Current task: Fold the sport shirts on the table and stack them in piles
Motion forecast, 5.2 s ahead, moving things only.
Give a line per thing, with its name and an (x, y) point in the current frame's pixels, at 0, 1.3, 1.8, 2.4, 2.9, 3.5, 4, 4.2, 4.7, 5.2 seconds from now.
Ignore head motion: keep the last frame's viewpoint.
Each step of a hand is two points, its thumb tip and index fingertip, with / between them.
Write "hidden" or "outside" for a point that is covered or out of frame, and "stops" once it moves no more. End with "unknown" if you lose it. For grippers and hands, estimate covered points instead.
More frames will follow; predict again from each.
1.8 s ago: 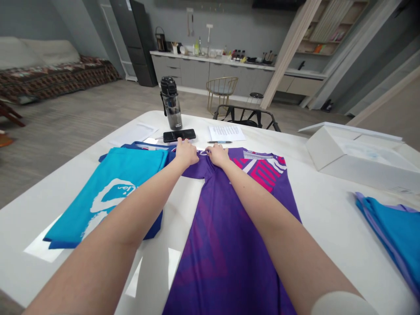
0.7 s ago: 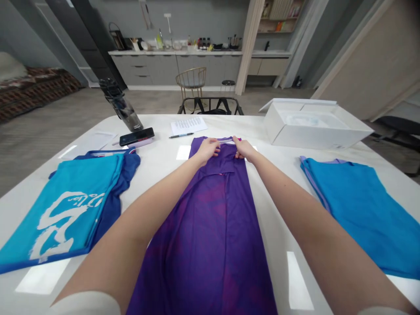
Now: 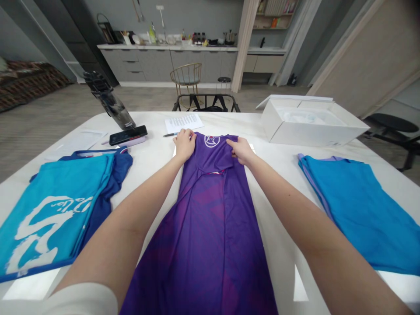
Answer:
purple sport shirt: (210, 214) (213, 235) (215, 249) (216, 268) (218, 262) (220, 251) (220, 248) (219, 244) (219, 253) (220, 214)
left hand: (195, 136)/(195, 136) (188, 230)/(185, 228) (175, 274)/(178, 262) outside outside outside outside outside outside (194, 211)/(195, 208)
right hand: (225, 140)/(226, 141) (196, 212)/(193, 210) (207, 224)/(203, 218) (218, 285)/(212, 278) outside/(208, 300) (277, 310)/(265, 309) outside outside outside (255, 223)/(250, 218)

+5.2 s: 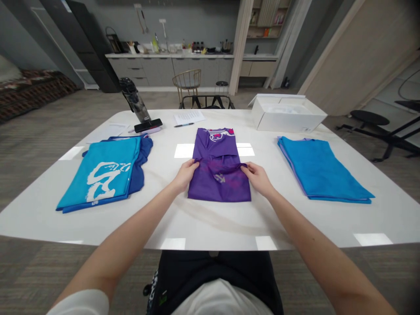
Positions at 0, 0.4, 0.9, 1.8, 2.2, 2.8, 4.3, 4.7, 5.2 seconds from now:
purple sport shirt: (219, 166) (218, 165) (218, 157) (217, 152) (216, 153) (217, 151) (215, 151) (215, 151) (215, 160)
left hand: (203, 164)/(202, 165) (209, 161)/(205, 163) (203, 139)/(204, 140) (215, 137)/(215, 133) (211, 137)/(208, 133) (215, 146)/(213, 140) (206, 173)/(208, 163) (190, 172)/(198, 170) (190, 183)/(197, 184)
right hand: (241, 168)/(238, 170) (232, 161)/(236, 166) (234, 138)/(234, 140) (218, 133)/(217, 130) (219, 135)/(223, 132) (217, 145)/(218, 141) (235, 170)/(233, 164) (239, 172)/(236, 170) (242, 184)/(242, 185)

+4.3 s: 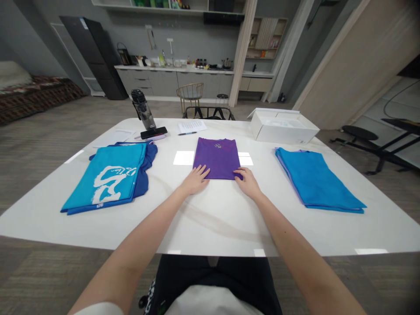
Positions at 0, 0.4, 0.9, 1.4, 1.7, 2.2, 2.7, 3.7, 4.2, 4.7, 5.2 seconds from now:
purple sport shirt: (217, 158) (217, 158) (217, 167) (221, 180) (221, 182) (220, 184) (222, 181) (319, 205) (315, 186) (305, 177) (310, 176)
left hand: (208, 179)/(210, 170) (193, 178)/(200, 176) (193, 189)/(200, 190) (205, 189)/(206, 188) (203, 178)/(204, 171) (203, 159)/(198, 152) (210, 157)/(208, 153) (333, 169)/(332, 168) (300, 155)/(294, 154) (282, 151)/(277, 143) (306, 174)/(301, 166)
right hand: (236, 177)/(233, 172) (240, 179)/(237, 177) (243, 190)/(242, 192) (243, 186)/(244, 185) (240, 175)/(240, 173) (233, 161)/(236, 159) (241, 160)/(243, 158) (384, 196)/(377, 194) (334, 158)/(334, 157) (317, 152)/(323, 147) (312, 170)/(311, 164)

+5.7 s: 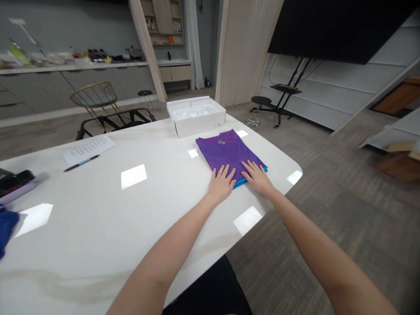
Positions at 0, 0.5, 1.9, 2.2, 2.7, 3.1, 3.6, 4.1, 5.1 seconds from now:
purple sport shirt: (228, 156) (216, 159) stops
turquoise shirt with white lettering: outside outside outside outside (117, 198) (137, 194) (127, 202) (119, 213) (110, 215)
left hand: (236, 181)/(235, 169) (202, 201)/(208, 197) outside (6, 233)/(21, 228) (174, 198)/(184, 196) (143, 186)/(132, 179) (132, 193)/(128, 179) (134, 192)/(131, 181) (131, 186)/(126, 180)
right hand: (242, 173)/(241, 162) (216, 189)/(213, 183) outside (30, 237)/(34, 241) (176, 213)/(181, 213) (162, 183)/(160, 176) (151, 200)/(154, 188) (138, 203)/(142, 197) (137, 191)/(127, 185)

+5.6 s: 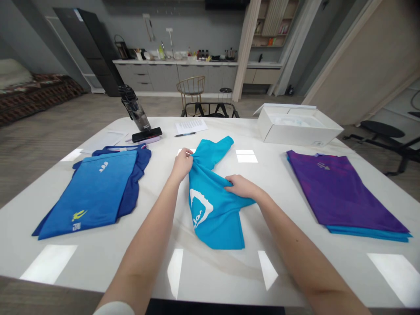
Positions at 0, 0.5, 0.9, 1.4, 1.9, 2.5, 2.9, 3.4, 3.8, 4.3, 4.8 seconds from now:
turquoise shirt with white lettering: (215, 192) (214, 194) (211, 201) (223, 202) (221, 202) (224, 196) (226, 190) (226, 188) stops
left hand: (190, 158)/(194, 154) (209, 177)/(209, 184) (214, 183)/(210, 166) (229, 172)/(227, 165) (193, 160)/(194, 159) (175, 153)/(177, 151) (180, 163)/(174, 155) (160, 159)/(154, 150) (194, 164)/(193, 158) (195, 164)/(190, 157) (195, 162)/(190, 154)
right hand: (225, 189)/(226, 189) (218, 195)/(227, 199) (213, 212)/(219, 211) (230, 181)/(236, 183) (226, 178)/(233, 180) (242, 172)/(244, 175) (242, 177)/(238, 163) (237, 171)/(239, 170) (228, 177)/(228, 176) (282, 171)/(285, 174) (251, 159)/(246, 155)

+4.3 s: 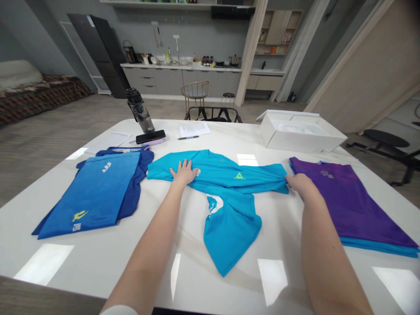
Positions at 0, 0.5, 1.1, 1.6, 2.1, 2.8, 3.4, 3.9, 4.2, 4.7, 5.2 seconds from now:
turquoise shirt with white lettering: (228, 192) (228, 191) (228, 193) (229, 193) (227, 193) (228, 180) (224, 175) (223, 179) (222, 186) (218, 195) (211, 212)
left hand: (197, 167)/(192, 161) (197, 166)/(193, 158) (197, 161)/(194, 155) (200, 151)/(198, 151) (200, 140)/(199, 140) (211, 149)/(207, 144) (226, 194)/(230, 185) (225, 198)/(235, 187) (225, 213)/(232, 210) (205, 237)/(211, 231) (185, 267)/(183, 265)
right hand: (285, 177)/(287, 181) (253, 164)/(248, 160) (258, 155)/(259, 157) (244, 156)/(246, 155) (243, 144)/(245, 145) (235, 146)/(236, 140) (240, 191)/(240, 187) (239, 208)/(234, 198) (235, 222)/(236, 207) (239, 239)/(237, 231) (241, 268)/(235, 245)

